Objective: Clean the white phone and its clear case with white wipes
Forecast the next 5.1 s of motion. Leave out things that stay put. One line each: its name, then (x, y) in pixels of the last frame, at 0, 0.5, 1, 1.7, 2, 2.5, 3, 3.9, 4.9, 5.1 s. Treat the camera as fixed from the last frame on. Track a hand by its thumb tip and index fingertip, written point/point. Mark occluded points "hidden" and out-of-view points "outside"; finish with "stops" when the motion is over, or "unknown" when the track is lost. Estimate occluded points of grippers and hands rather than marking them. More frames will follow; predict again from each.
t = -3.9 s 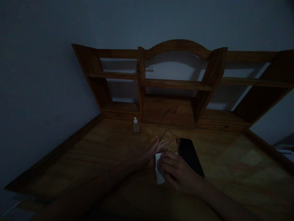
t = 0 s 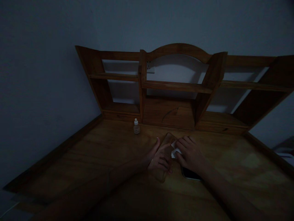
white wipe: (175, 150) (193, 134) (170, 140) (168, 140) (170, 140) (172, 144) (172, 152) (168, 140) (169, 142) (169, 143)
right hand: (176, 151)/(175, 149) (195, 138)/(194, 133) (180, 149)/(169, 140) (174, 150)/(168, 141) (176, 148)/(171, 140) (178, 150)/(173, 142) (176, 155)/(169, 149) (176, 150)/(165, 139) (176, 151)/(166, 141) (175, 152)/(166, 142)

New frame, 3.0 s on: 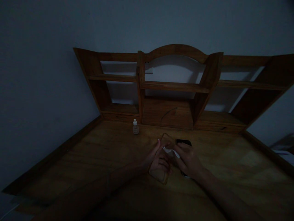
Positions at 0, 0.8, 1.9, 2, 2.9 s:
white wipe: (170, 152) (167, 140) (168, 142) (168, 142) (181, 148)
right hand: (174, 154)/(168, 149) (175, 149)/(164, 138) (175, 151)/(165, 141) (174, 151)/(165, 141) (186, 151)/(178, 144)

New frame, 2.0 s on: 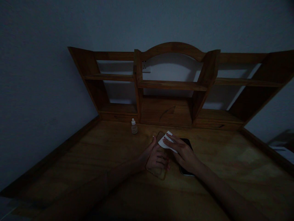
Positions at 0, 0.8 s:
white wipe: (166, 141) (179, 146)
right hand: (173, 150)/(163, 140) (184, 150)/(176, 142)

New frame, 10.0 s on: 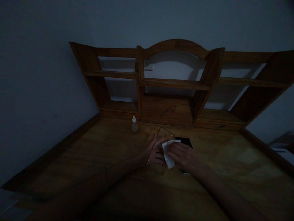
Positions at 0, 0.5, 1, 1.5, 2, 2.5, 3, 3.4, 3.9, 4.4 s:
clear phone case: (160, 150) (160, 150) (160, 151) (160, 151) (156, 146) (152, 142) (161, 142) stops
white wipe: (169, 153) (168, 159) (167, 163) (173, 145) (184, 132) (182, 133) stops
right hand: (172, 155)/(166, 155) (170, 158)/(166, 159) (169, 162)/(165, 163) (178, 149)/(169, 144) (189, 138)/(182, 129) (187, 137)/(182, 130) (186, 136)/(182, 130) (184, 138)/(180, 130) stops

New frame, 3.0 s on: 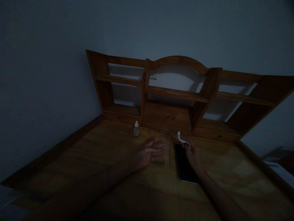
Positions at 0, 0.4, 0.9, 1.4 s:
left hand: (160, 150)/(162, 139) (157, 145)/(164, 144) (157, 144)/(166, 143) (156, 142)/(163, 139)

